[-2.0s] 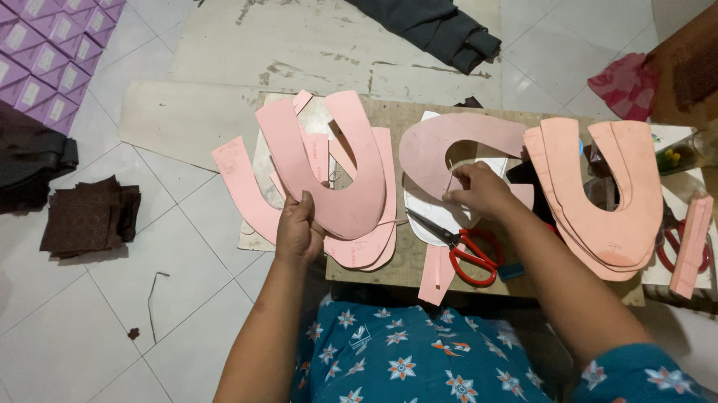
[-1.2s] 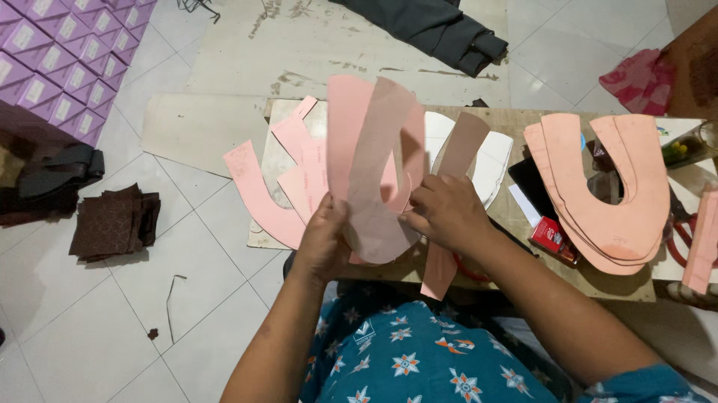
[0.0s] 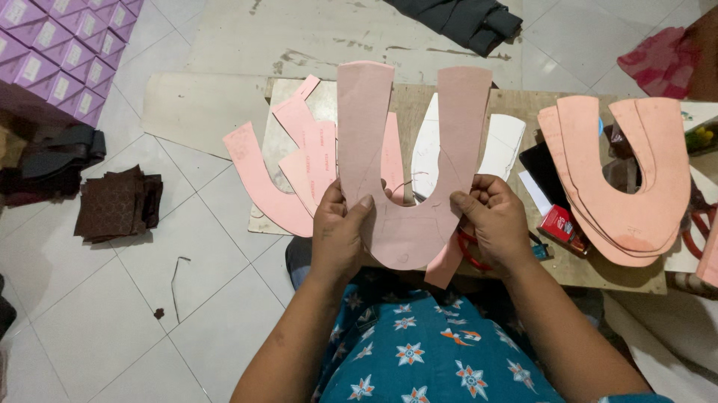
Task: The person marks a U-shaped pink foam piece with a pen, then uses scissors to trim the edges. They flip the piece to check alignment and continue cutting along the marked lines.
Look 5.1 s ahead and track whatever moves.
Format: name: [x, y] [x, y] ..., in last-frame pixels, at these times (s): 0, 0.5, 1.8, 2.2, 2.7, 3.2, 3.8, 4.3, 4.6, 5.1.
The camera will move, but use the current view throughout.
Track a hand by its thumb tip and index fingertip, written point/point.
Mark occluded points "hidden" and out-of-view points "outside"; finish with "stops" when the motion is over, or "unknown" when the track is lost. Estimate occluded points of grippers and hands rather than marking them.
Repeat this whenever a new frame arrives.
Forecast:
thin pale pink U-shaped paper pattern: [408, 217] [405, 190] [414, 232] [418, 245] [413, 265] [413, 283] [412, 287] [412, 288] [412, 288] [419, 246]
left hand: [367, 198]/[363, 174] [377, 191]/[374, 169] [395, 230]/[397, 198] [393, 240]/[398, 221] [391, 258]/[399, 242] [373, 218]/[383, 213] [368, 221]/[377, 215] [367, 221]/[373, 215] [367, 222]/[374, 215] [387, 236]/[393, 218]
right hand: [458, 194]/[462, 183] [443, 210]/[437, 196] [455, 222]/[446, 212] [475, 205]/[467, 194] [487, 201]/[477, 195] [474, 211]/[464, 204] [469, 215]/[458, 210] [467, 217]/[456, 211] [470, 215]/[458, 210] [487, 207]/[478, 211]

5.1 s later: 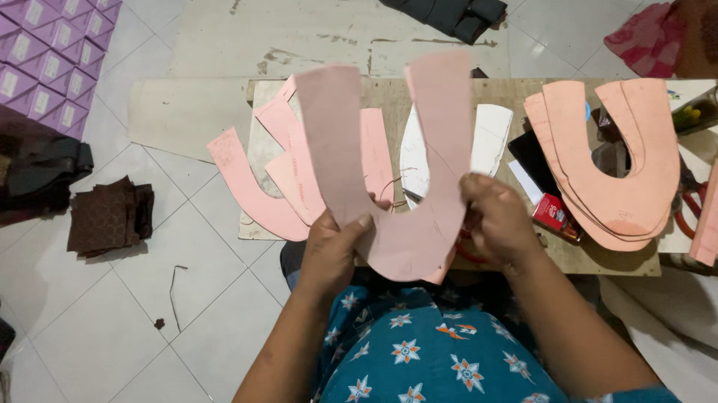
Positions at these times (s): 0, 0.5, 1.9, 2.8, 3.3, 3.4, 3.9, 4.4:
thin pale pink U-shaped paper pattern: [401, 227] [394, 205] [391, 240] [391, 271] [391, 274] [391, 274] [394, 276] [406, 249]
left hand: [366, 218]/[373, 201] [362, 203]/[361, 173] [330, 188]/[338, 175] [339, 206]/[348, 198] [338, 208]/[345, 197] [338, 208]/[346, 197] [340, 210]/[348, 200] [380, 226]/[379, 209]
right hand: [467, 184]/[458, 189] [434, 212]/[418, 209] [430, 230]/[425, 218] [454, 203]/[443, 198] [453, 205]/[443, 205] [453, 206]/[443, 206] [457, 204]/[445, 203] [477, 188]/[467, 188]

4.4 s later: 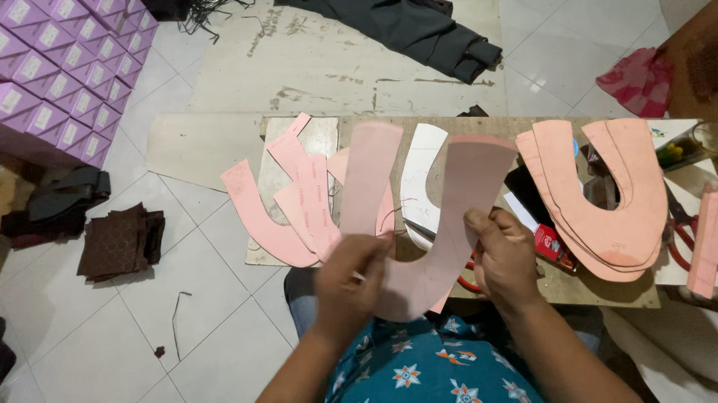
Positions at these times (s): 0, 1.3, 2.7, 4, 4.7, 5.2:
thick pink U-shaped piece with red print on one side: hidden [392, 270] [410, 275] [408, 295] [399, 307] [430, 255]
left hand: [383, 251]/[382, 234] [338, 241]/[334, 234] [371, 270]/[376, 261] [314, 244]/[358, 229] [345, 253]/[366, 244] [387, 276]/[399, 280]
right hand: [476, 216]/[467, 216] [451, 237]/[448, 227] [481, 247]/[477, 235] [466, 252]/[460, 237] [470, 246]/[460, 235] [508, 211]/[498, 199]

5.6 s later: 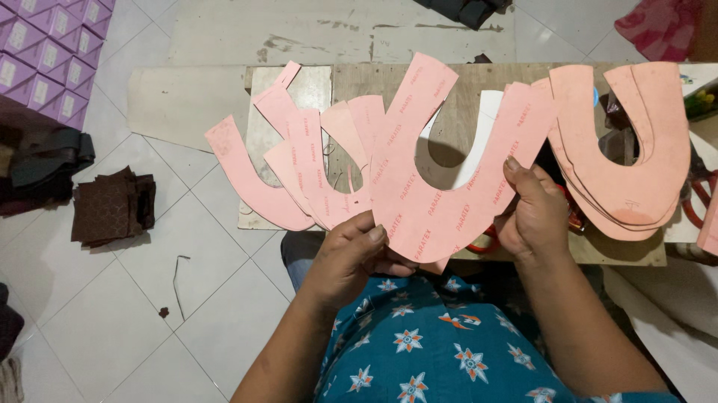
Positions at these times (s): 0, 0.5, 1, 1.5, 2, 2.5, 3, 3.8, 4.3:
thick pink U-shaped piece with red print on one side: [433, 203] [427, 212] [419, 220] [419, 222] [403, 256] [404, 262] [405, 262] [406, 251] [403, 268]
left hand: [379, 227]/[404, 218] [385, 237]/[397, 228] [382, 237]/[392, 229] [383, 240]/[393, 234] [355, 200]/[363, 184] [359, 204]/[369, 192] [356, 200]/[365, 190] [342, 184]/[351, 174] [363, 202]/[372, 192]
right hand: [512, 163]/[500, 151] [521, 165]/[513, 158] [517, 182]/[507, 176] [516, 184]/[503, 181] [475, 203]/[468, 192] [490, 188]/[474, 180] [487, 188]/[473, 181] [464, 198]/[449, 195] [482, 187]/[472, 179]

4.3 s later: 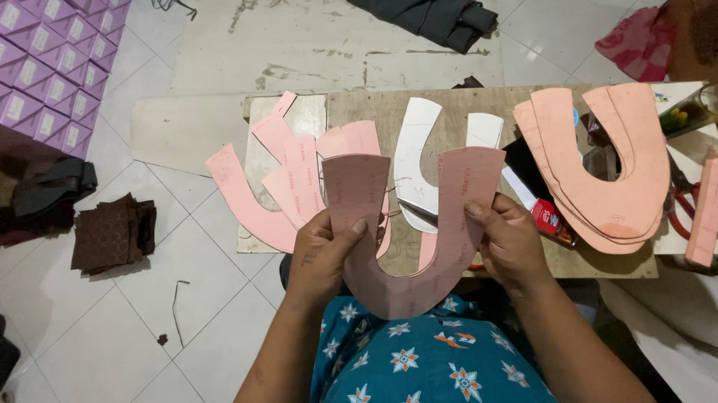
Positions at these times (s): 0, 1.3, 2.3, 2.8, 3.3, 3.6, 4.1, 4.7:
thin pale pink U-shaped paper pattern: hidden [294, 158] [379, 110] [373, 127] [362, 139] [342, 155] [341, 168] [339, 147]
thick pink U-shaped piece with red print on one side: [401, 287] hidden hidden hidden hidden hidden hidden [334, 170]
left hand: [359, 223]/[368, 213] [372, 239]/[376, 245] [363, 238]/[368, 220] [342, 228]/[337, 206] [332, 233]/[328, 213] [318, 241]/[301, 217] [328, 248]/[291, 234] [327, 240]/[303, 220]
right hand: [474, 206]/[464, 198] [510, 211]/[460, 225] [484, 196]/[502, 171] [453, 219]/[448, 216] [432, 230]/[433, 221] [411, 235]/[414, 226] [406, 247]/[412, 232] [423, 234]/[421, 229]

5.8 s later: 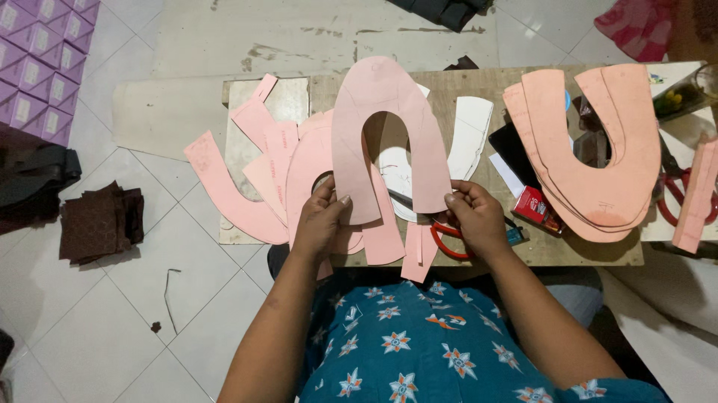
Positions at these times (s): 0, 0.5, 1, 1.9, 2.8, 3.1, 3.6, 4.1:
thin pale pink U-shaped paper pattern: [383, 98] [384, 96] [382, 96] [384, 97] [410, 100] [406, 101] [421, 94] [415, 94]
thick pink U-shaped piece with red print on one side: [316, 160] [316, 160] [316, 160] [316, 160] [316, 160] [316, 160] [289, 145] [202, 84]
left hand: [347, 199]/[350, 175] [344, 194]/[349, 172] [341, 194]/[348, 172] [341, 198]/[349, 176] [293, 185]/[297, 174] [295, 229]/[269, 224] [273, 241]/[276, 229] [242, 217]/[243, 210]
right hand: [450, 197]/[447, 187] [446, 201]/[447, 186] [445, 201]/[445, 189] [448, 200]/[445, 191] [458, 191]/[460, 185] [461, 194]/[462, 186] [469, 190]/[469, 182] [466, 189]/[466, 183]

